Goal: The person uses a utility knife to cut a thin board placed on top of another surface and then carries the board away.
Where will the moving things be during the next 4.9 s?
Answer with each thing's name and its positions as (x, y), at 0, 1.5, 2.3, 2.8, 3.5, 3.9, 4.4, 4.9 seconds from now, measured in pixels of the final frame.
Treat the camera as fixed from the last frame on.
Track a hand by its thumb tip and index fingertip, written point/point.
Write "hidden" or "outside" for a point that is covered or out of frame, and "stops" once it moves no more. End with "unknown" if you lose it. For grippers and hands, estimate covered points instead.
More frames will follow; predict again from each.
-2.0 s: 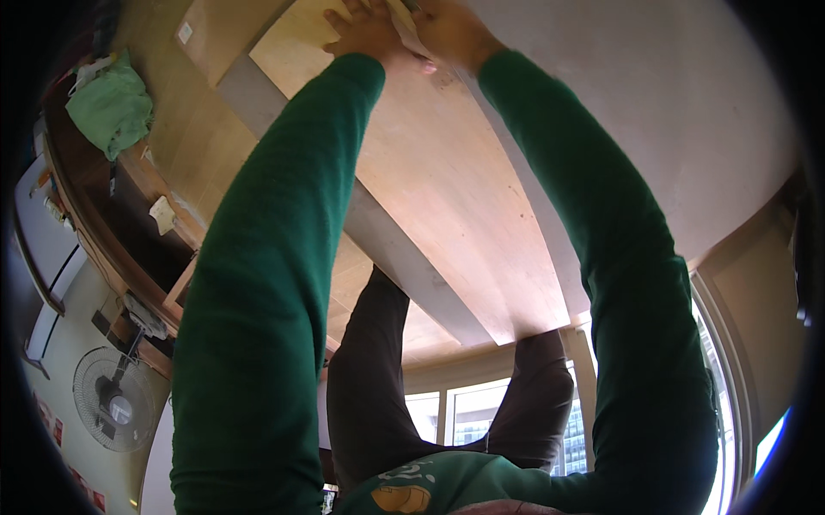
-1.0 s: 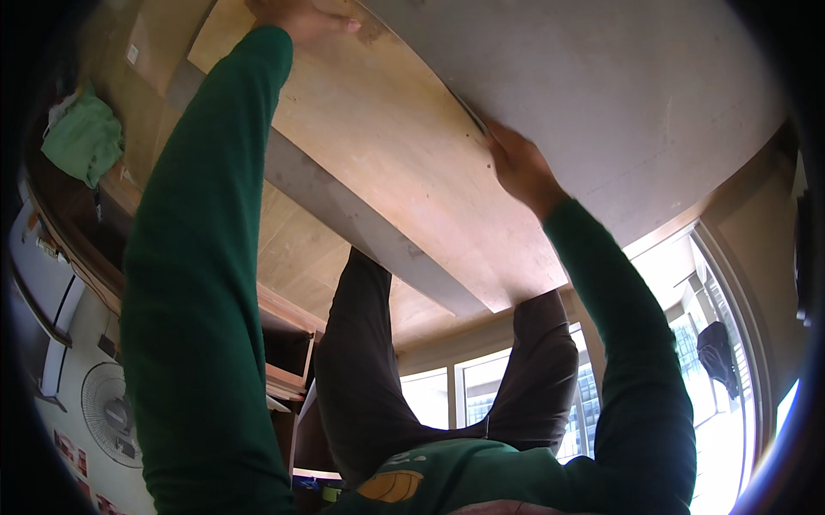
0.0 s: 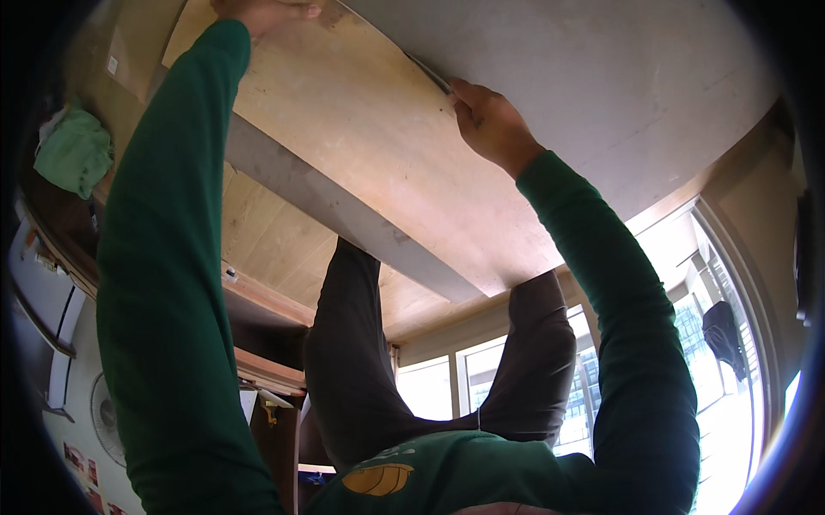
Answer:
metal utility knife: (438, 81) (492, 159) (473, 137) (472, 132) (465, 122) (470, 115) stops
long light plywood plank: (367, 135) (367, 110) (341, 102) (341, 100) (354, 111) stops
left hand: (308, 12)/outside (367, 157)/(342, 173) (333, 148)/(321, 150) (328, 144)/(313, 149) (322, 151)/(317, 149) stops
right hand: (461, 106)/(454, 89) (484, 183)/(495, 146) (462, 161)/(469, 132) (460, 154)/(468, 125) (457, 148)/(462, 115) (458, 140)/(466, 115) stops

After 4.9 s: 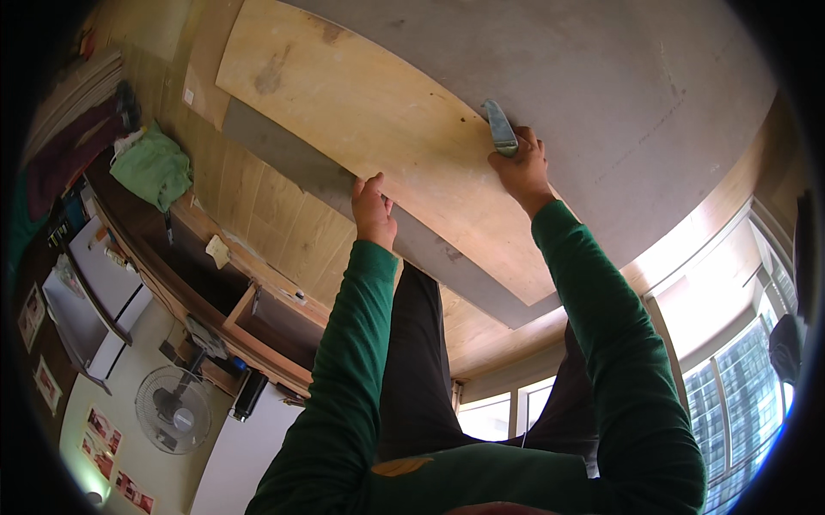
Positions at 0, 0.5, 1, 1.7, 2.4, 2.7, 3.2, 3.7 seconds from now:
metal utility knife: (501, 133) (437, 78) (422, 81) stops
long light plywood plank: (400, 135) (384, 127) stops
left hand: (377, 174)/(373, 170) (330, 142)/(314, 152) (320, 131)/(321, 129) (319, 133)/(317, 134) stops
right hand: (493, 155)/(498, 132) (450, 104)/(443, 70) (440, 107)/(424, 74) stops

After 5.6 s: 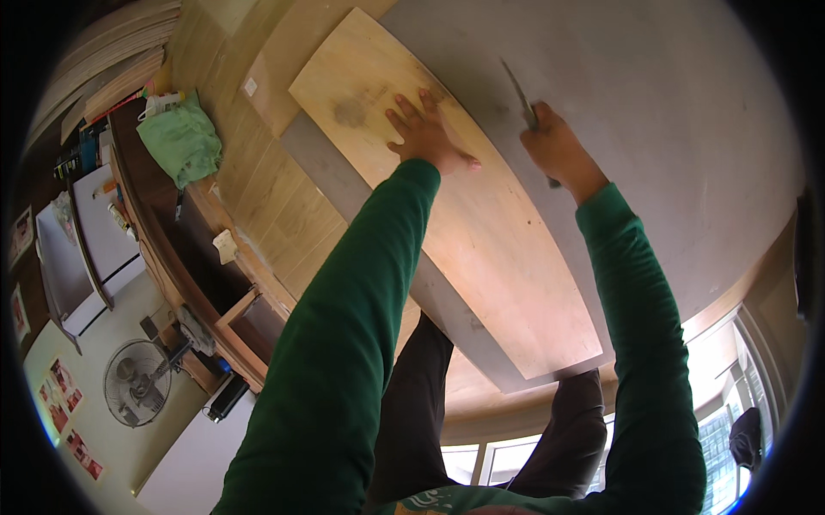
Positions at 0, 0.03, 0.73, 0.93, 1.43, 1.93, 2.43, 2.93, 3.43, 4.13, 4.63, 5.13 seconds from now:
metal utility knife: (528, 113) (514, 99) (398, 35) (397, 32) (441, 87) (395, 28) (385, 27) (439, 75) (391, 31) (413, 55) (537, 199) (476, 96)
right hand: (515, 126)/(519, 108) (500, 115)/(503, 100) (404, 47)/(409, 43) (401, 48)/(404, 42) (442, 92)/(449, 86) (405, 41)/(407, 38) (395, 51)/(401, 48) (448, 94)/(455, 90) (397, 45)/(402, 41) (426, 87)/(435, 75) (542, 225)/(545, 216) (489, 111)/(488, 103)

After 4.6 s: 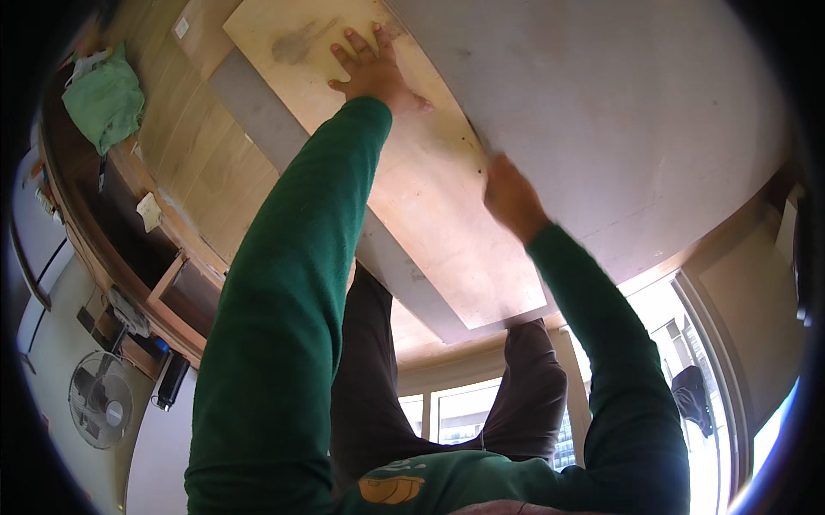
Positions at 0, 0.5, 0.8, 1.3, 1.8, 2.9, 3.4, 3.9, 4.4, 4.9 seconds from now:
metal utility knife: (486, 148) (436, 36) outside outside outside outside (441, 82) (518, 189) (489, 182) (591, 186)
long light plywood plank: (419, 152) (419, 152) (419, 152) (419, 152) (419, 152) (419, 152) (419, 152) (419, 152) (417, 156) (500, 189)
right hand: (490, 175)/(494, 166) (449, 53)/(448, 45) outside outside outside outside (448, 106)/(453, 91) (507, 219)/(515, 205) (483, 215)/(500, 188) (571, 219)/(572, 200)

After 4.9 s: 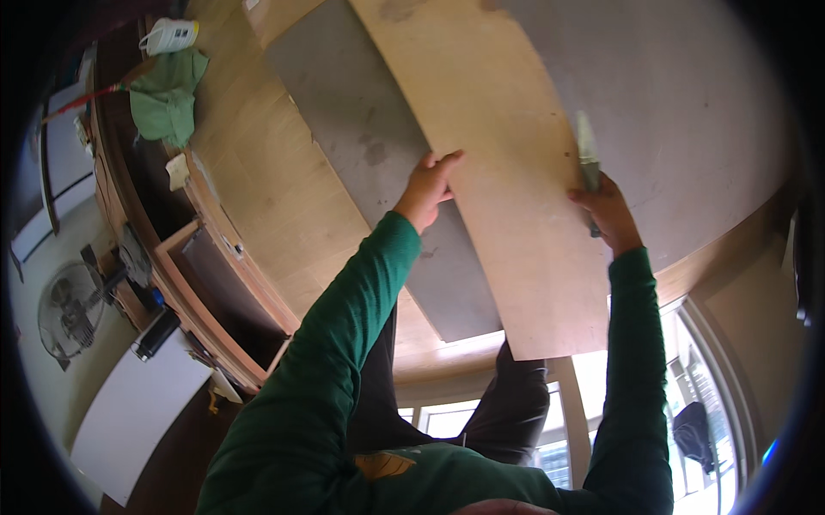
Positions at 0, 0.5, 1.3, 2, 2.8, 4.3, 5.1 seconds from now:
metal utility knife: (589, 160) (646, 193) (631, 192) (606, 200) (644, 164) (642, 159) (633, 164)
long light plywood plank: (505, 148) (571, 149) (576, 201) (551, 191) (576, 159) (594, 132) (564, 139)
thin gray board: (380, 167) (438, 169) (451, 222) (426, 218) (424, 210) (522, 160) (424, 210)
left hand: (459, 151)/(457, 153) (410, 231)/(373, 233) (391, 237)/(377, 237) (376, 237)/(379, 239) (365, 253)/(369, 250) (579, 251)/(561, 259) (399, 273)/(399, 283)
right hand: (572, 188)/(573, 176) (614, 208)/(627, 203) (606, 210)/(620, 197) (583, 219)/(598, 212) (618, 183)/(625, 178) (625, 173)/(632, 168) (618, 169)/(624, 162)

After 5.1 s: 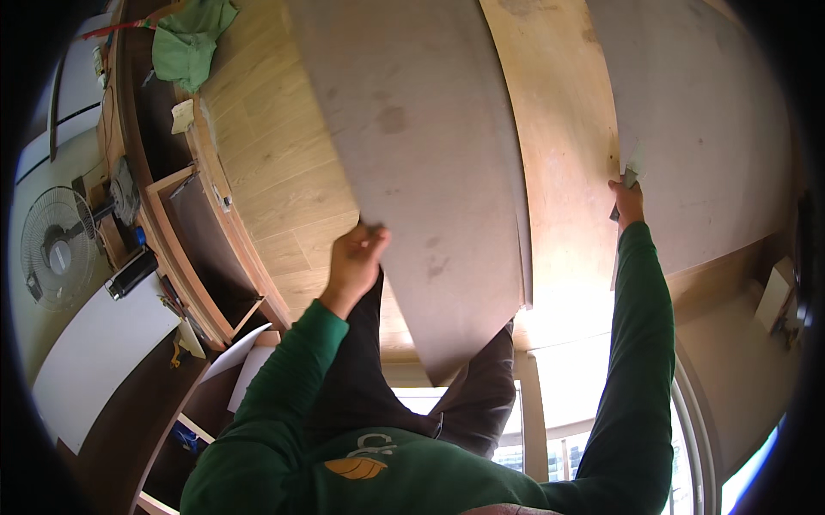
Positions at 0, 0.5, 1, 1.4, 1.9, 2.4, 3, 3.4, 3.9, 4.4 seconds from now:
metal utility knife: (628, 179) (604, 195) (587, 213) stops
long light plywood plank: (567, 142) (564, 198) (552, 136) stops
thin gray board: (432, 167) (430, 189) (434, 192) (422, 150) stops
left hand: (393, 228)/(391, 239) (368, 199)/(364, 204) (372, 208)/(371, 216) (346, 207)/(341, 218) (283, 378)/(288, 362) (295, 397)/(297, 391) (257, 386)/(257, 379) (205, 348)/(207, 342) (187, 286)/(183, 284) (187, 291)/(184, 288)
right hand: (612, 181)/(620, 178) (586, 208)/(594, 209) (575, 249)/(593, 238) (467, 454)/(469, 456) (566, 425)/(562, 413) (547, 403)/(558, 389) (405, 399)/(422, 395) (338, 400)/(346, 369) (303, 430)/(323, 425) (279, 429)/(296, 425)

